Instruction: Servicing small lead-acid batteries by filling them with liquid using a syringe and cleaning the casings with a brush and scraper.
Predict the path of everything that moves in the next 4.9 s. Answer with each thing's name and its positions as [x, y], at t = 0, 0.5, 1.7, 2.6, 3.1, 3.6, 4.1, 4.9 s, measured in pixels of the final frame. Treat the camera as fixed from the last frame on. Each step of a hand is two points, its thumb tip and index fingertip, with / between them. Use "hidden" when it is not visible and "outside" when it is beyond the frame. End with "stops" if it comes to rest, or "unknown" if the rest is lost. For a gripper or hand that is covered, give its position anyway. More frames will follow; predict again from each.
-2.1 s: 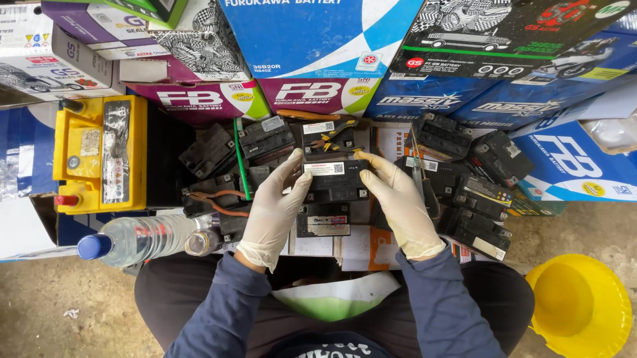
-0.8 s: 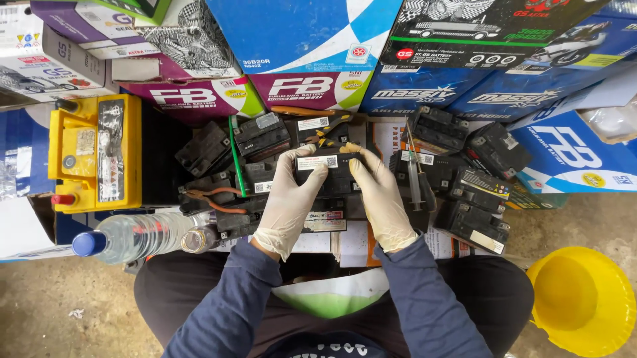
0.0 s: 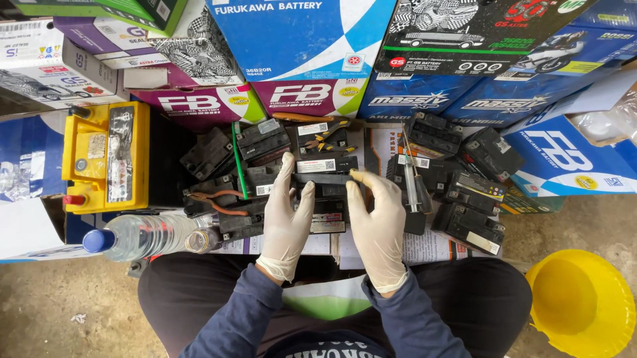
black battery cap strip: [324, 178] [337, 171] [327, 187] [322, 177] [325, 176] [326, 176] [332, 175] hidden
left hand: [312, 186]/[289, 155] [335, 185]/[339, 171] [295, 180]/[309, 176] [304, 168]/[303, 164] [305, 170]/[300, 154] [301, 167]/[293, 146] [318, 164]/[302, 143] [334, 167]/[318, 159]
right hand: [349, 184]/[354, 172] [341, 162]/[337, 155] [358, 181]/[345, 178] [343, 175]/[350, 157] [349, 173]/[365, 148] [346, 167]/[345, 143] stops

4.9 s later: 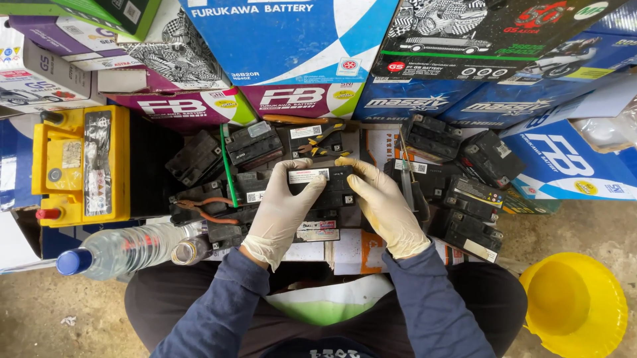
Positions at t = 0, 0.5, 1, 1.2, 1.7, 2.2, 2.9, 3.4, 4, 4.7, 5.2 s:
black battery with white QR label: [320, 185] [321, 187] [322, 186] [325, 186] [323, 188] [317, 192] [356, 169] [366, 152] [362, 162] [360, 148] [364, 147]
left hand: [327, 181]/[311, 170] [330, 182]/[311, 171] [331, 178]/[311, 168] [334, 179]/[313, 162] [330, 183]/[312, 165] [298, 189]/[279, 158] [277, 223]/[241, 185] [293, 225]/[288, 194] [332, 150]/[332, 145] [324, 154]/[317, 146] [323, 152]/[315, 143]
right hand: [345, 176]/[339, 155] [343, 174]/[338, 155] [347, 177]/[341, 156] [348, 173]/[342, 153] [344, 175]/[339, 156] [310, 209]/[312, 154] [339, 189]/[363, 146] [351, 167]/[381, 137] [361, 192]/[371, 142] [371, 176]/[363, 130] [380, 171]/[367, 131]

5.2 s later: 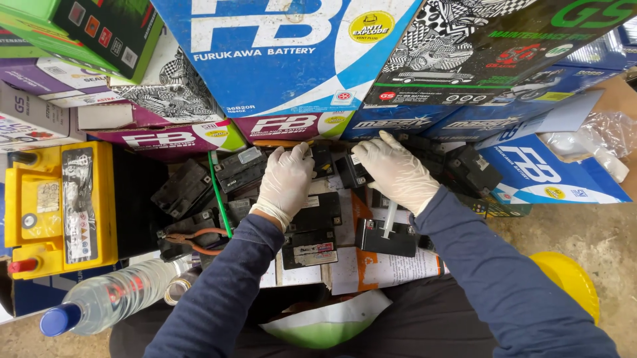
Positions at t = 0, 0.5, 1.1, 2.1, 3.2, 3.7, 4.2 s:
left hand: [316, 175]/[309, 166] [320, 173]/[314, 164] [319, 195]/[323, 166] [306, 269]/[307, 245] [283, 339]/[272, 300] [272, 326]/[262, 289] [308, 288]/[292, 234]
right hand: [374, 190]/[359, 152] [358, 190]/[346, 154] [417, 232]/[439, 207] [420, 255]/[447, 227] [342, 296]/[352, 256] [357, 304]/[364, 267] [329, 279]/[342, 237]

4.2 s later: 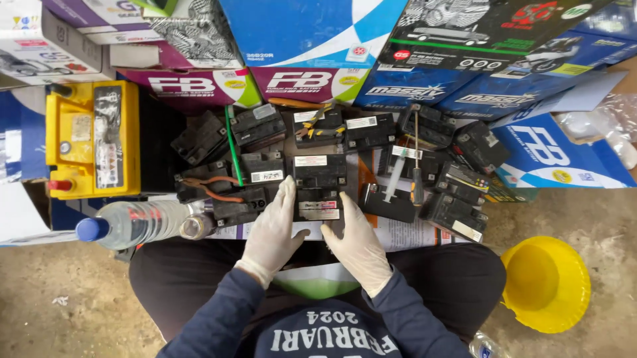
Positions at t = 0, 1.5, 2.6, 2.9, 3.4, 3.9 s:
black battery with red and white label: [317, 206] [319, 201] [323, 162] [324, 162] [317, 176] [317, 175]
black battery with plain white label: [320, 170] [320, 170] [324, 182] [324, 183] hidden hidden
left hand: [305, 235]/[294, 180] [308, 224]/[312, 169] [309, 185]/[307, 112] [310, 187]/[316, 133] [308, 200]/[307, 156] [303, 207]/[276, 149]
right hand: [325, 226]/[340, 190] [328, 212]/[313, 175] [322, 186]/[339, 150] [314, 189]/[338, 159] [320, 193]/[331, 147] [376, 209]/[383, 180]

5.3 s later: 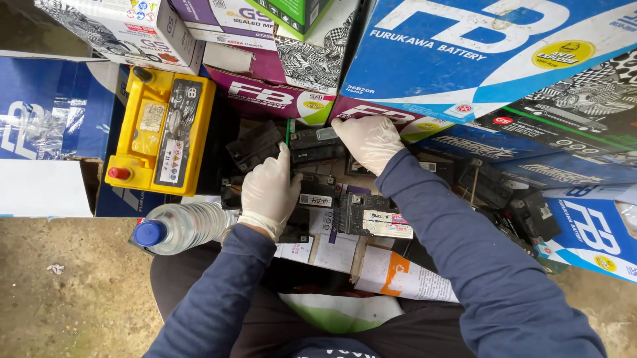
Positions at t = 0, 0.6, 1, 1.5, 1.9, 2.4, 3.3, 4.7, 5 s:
green toothbrush: [289, 144] [287, 149] [282, 151] [304, 162] [316, 167] [308, 171] [243, 164] [449, 240] [398, 235]
wooden-handled paintbrush: hidden hidden [447, 151] [466, 172] [478, 185] [488, 172] [291, 142] [280, 155] [280, 155]
left hand: [298, 178]/[282, 147] [284, 172]/[275, 139] [282, 177]/[269, 142] [301, 197]/[289, 157] [311, 201]/[301, 162] [299, 205]/[288, 167] [249, 203]/[223, 172] [386, 301]/[384, 256] [364, 255]/[354, 189]
right hand: [341, 132]/[339, 120] [400, 127]/[390, 129] [466, 138]/[481, 139] [506, 189]/[518, 191] [509, 216]/[522, 218] [539, 198]/[553, 197] [316, 152]/[326, 149] [448, 271]/[439, 249] [409, 271]/[412, 239]

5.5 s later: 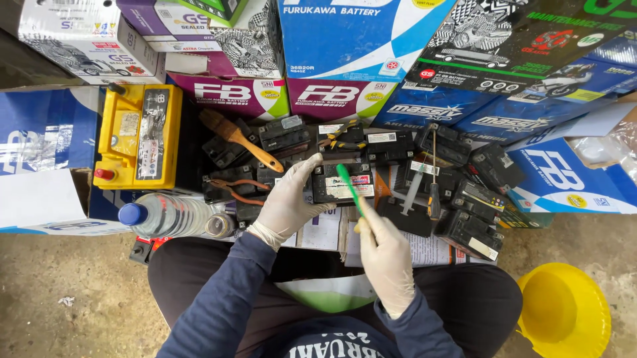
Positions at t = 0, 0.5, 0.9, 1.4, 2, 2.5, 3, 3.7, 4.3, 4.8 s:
green toothbrush: [353, 194] [341, 193] [332, 198] [349, 204] [335, 215] [372, 207] [374, 202] [361, 205] [359, 202] [349, 212]
left hand: [333, 207]/[321, 157] [331, 203]/[323, 157] [330, 204]/[322, 158] [332, 204]/[321, 157] [323, 206]/[321, 159] [332, 205]/[319, 158] [332, 204]/[320, 158] [332, 205]/[321, 158] [336, 204]/[317, 154] [319, 180]/[321, 157]
right hand: [364, 225]/[363, 197] [351, 220]/[349, 191] [346, 226]/[341, 199] [364, 233]/[362, 206] [347, 244]/[345, 219] [380, 237]/[384, 213] [379, 233]/[384, 209] [370, 233]/[373, 209] [367, 231]/[371, 207] [360, 242]/[363, 217]

